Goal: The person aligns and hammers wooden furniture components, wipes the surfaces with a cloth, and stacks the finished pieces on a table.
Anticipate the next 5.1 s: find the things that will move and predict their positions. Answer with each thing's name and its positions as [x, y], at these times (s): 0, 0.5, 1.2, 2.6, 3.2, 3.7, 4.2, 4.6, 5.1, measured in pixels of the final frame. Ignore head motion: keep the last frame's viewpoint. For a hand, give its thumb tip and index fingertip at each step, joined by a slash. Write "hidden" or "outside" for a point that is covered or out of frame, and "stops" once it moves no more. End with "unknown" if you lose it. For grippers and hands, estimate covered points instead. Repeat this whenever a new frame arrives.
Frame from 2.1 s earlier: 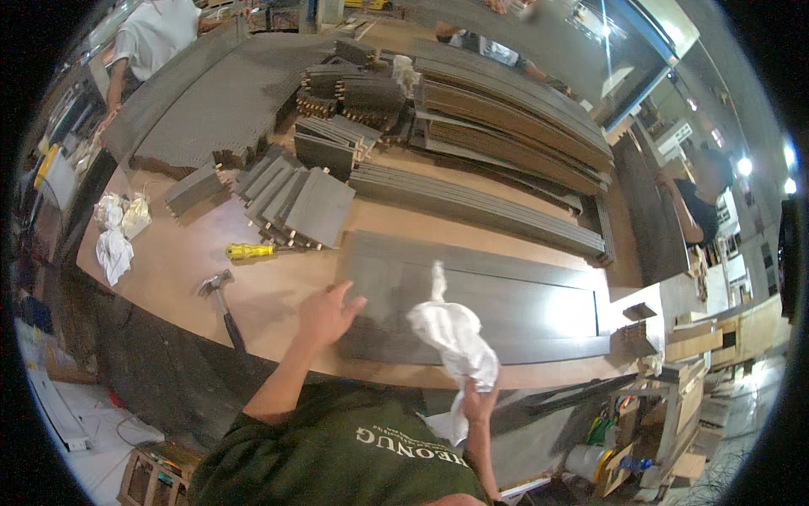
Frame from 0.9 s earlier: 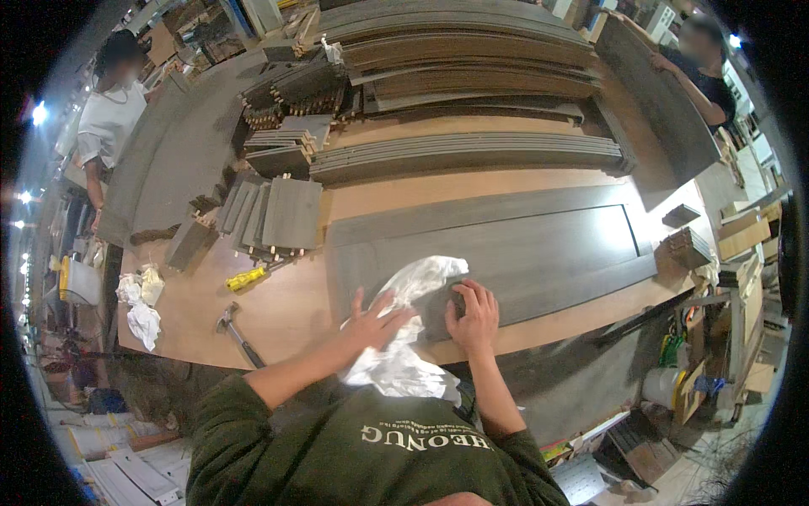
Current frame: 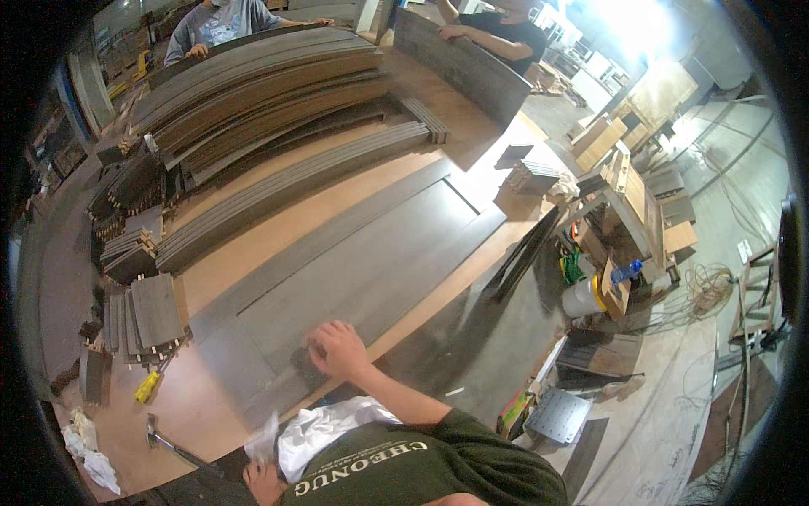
gray wooden cabinet door panel: [344, 281] [362, 292] [337, 248] [333, 263] [351, 292] [331, 271] [346, 290] [348, 287] [354, 299]
large white wiping cloth: [322, 430] [448, 320] stops
left hand: [272, 469]/[264, 458] [217, 386]/[193, 392] [135, 374]/[120, 358] [165, 385]/[165, 346] [180, 399]/[180, 366] [219, 379]/[219, 376] [202, 426]/[225, 382] [241, 413]/[215, 395] [281, 439]/[276, 443]
right hand: [316, 349]/[311, 337] [451, 235]/[473, 219] [533, 154]/[518, 152] [542, 161]/[524, 150] [525, 161]/[507, 153] [520, 169]/[515, 165] [477, 193]/[488, 184] [476, 196]/[489, 188] [485, 201]/[498, 193]

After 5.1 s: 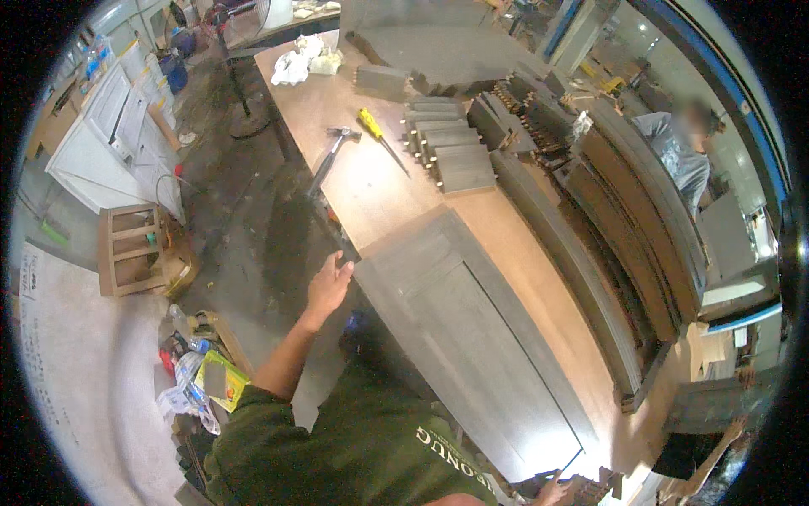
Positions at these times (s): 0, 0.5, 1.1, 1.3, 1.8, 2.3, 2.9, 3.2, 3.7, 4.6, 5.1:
gray wooden cabinet door panel: [478, 348] [470, 348] [465, 344] [463, 346] [463, 352] [467, 355] [521, 376] [596, 392] [584, 412] [523, 351] [531, 351]
large white wiping cloth: hidden hidden hidden hidden hidden hidden [454, 437] [454, 437] [454, 437] [454, 437] [440, 453]
left hand: [349, 264]/[340, 258] [372, 298]/[374, 302] [367, 294]/[368, 297] [358, 298]/[359, 302] [369, 297]/[358, 287] [339, 274]/[333, 269] [431, 217]/[412, 210] [389, 137]/[391, 126] [401, 127]/[408, 128] [387, 143]/[395, 135] [398, 197]/[400, 208]
right hand: [569, 465]/[576, 477] [564, 475]/[571, 487] [561, 477]/[569, 487] [561, 478]/[569, 487] [560, 476]/[569, 484] [558, 475]/[567, 488] [565, 482]/[572, 488] [619, 490]/[620, 483] [616, 478]/[616, 470] [548, 494]/[548, 493] [446, 468]/[446, 454]

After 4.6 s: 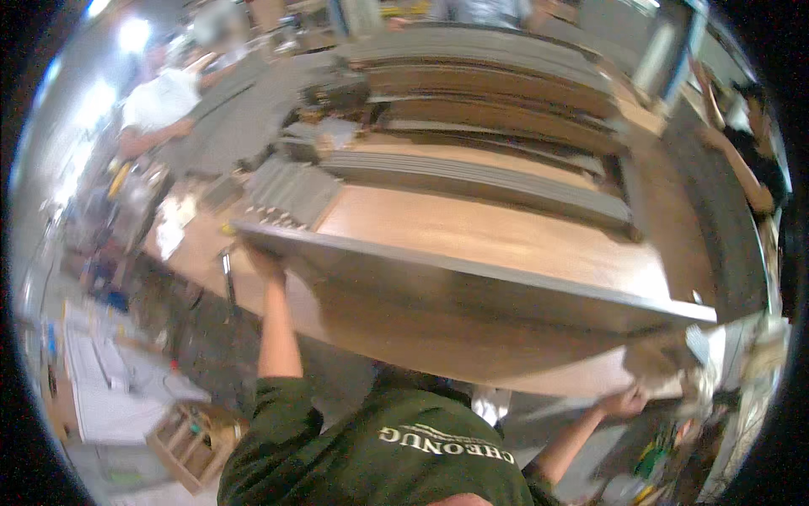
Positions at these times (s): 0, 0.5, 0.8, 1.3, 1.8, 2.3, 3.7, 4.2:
gray wooden cabinet door panel: [468, 293] [465, 290] [441, 315] [399, 316] [399, 316] [436, 319] [455, 316] [461, 317]
large white wiping cloth: [490, 405] [495, 424] [491, 431] [323, 364] [274, 336] [335, 372] stops
left hand: [244, 239]/[251, 225] [284, 266]/[300, 269] [318, 289]/[317, 300] [332, 324]/[334, 335] [260, 294]/[257, 274] [324, 351]/[342, 343] [329, 356]/[352, 348] [335, 358]/[356, 349]
right hand: [635, 379]/[636, 376] [516, 431]/[509, 417] [523, 452]/[532, 402] [319, 428]/[317, 401] [278, 416]/[281, 405] [464, 340]/[484, 324] [472, 334]/[488, 322] [474, 334]/[490, 323]

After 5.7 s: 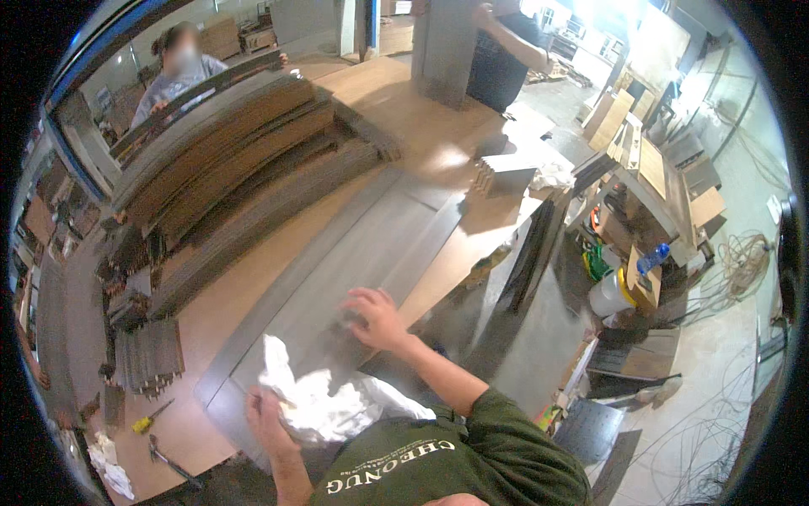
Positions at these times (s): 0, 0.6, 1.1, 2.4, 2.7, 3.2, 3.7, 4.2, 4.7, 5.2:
gray wooden cabinet door panel: [331, 297] [331, 297] [331, 297] [326, 319] [329, 319] [379, 353] [416, 333] [534, 247] [546, 236] [526, 253]
large white wiping cloth: [329, 402] [395, 301] [397, 310] [512, 310] stops
left hand: [268, 393]/[271, 392] [435, 202]/[433, 192] [434, 219]/[437, 205] [264, 461]/[254, 469] [252, 434]/[241, 450] [243, 447]/[246, 448] [289, 375]/[276, 373] [568, 225]/[561, 218] [565, 212]/[564, 203] [466, 277]/[459, 278]
right hand: [357, 320]/[353, 303] [454, 236]/[460, 210] [456, 235]/[459, 213] [437, 214]/[447, 194] [464, 219]/[475, 208] [507, 296]/[496, 297] [537, 333]/[519, 334] [546, 275]/[536, 275] [555, 335]/[551, 339] [587, 218]/[585, 218]

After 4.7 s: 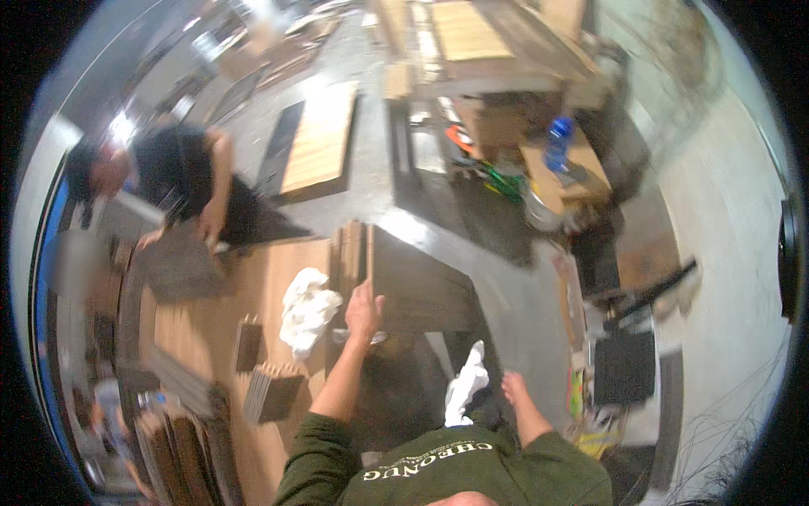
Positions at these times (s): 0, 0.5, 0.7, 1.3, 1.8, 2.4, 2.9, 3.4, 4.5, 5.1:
gray wooden cabinet door panel: [411, 285] [400, 340] [400, 340] [400, 340] hidden hidden hidden hidden hidden hidden
left hand: [382, 298]/[373, 284] [338, 473]/[338, 470] outside outside outside outside outside outside unknown
right hand: [504, 368]/[504, 372] [422, 259]/[423, 249] [282, 328]/[279, 319] [295, 461]/[280, 450] [277, 451]/[273, 441] outside outside outside unknown

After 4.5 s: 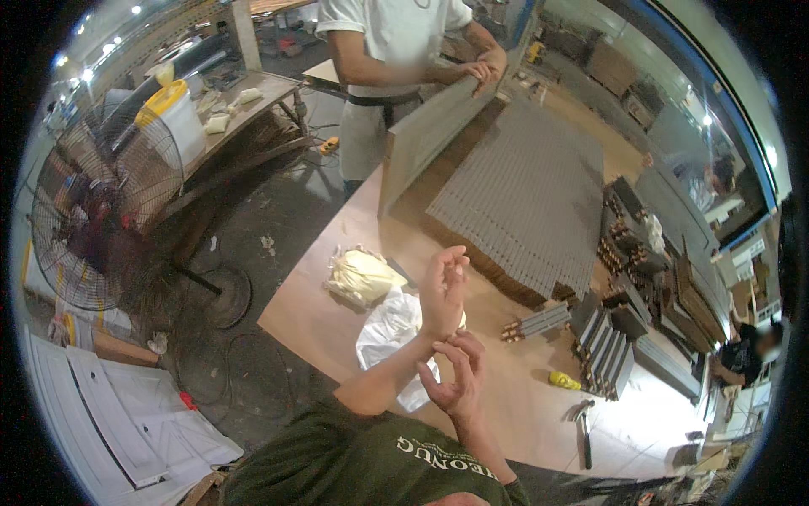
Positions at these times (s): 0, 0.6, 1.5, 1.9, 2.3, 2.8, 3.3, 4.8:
left hand: [459, 266]/[462, 251] [445, 244]/[447, 229] [438, 246]/[440, 227] [445, 246]/[444, 227] [461, 249]/[465, 231] [464, 252]/[466, 235] [460, 257]/[465, 239] [450, 251]/[452, 234]
right hand: [423, 364]/[438, 345] [421, 350]/[430, 326] [410, 356]/[427, 327] [408, 362]/[413, 336] [421, 360]/[433, 333] [424, 355]/[440, 328] stops

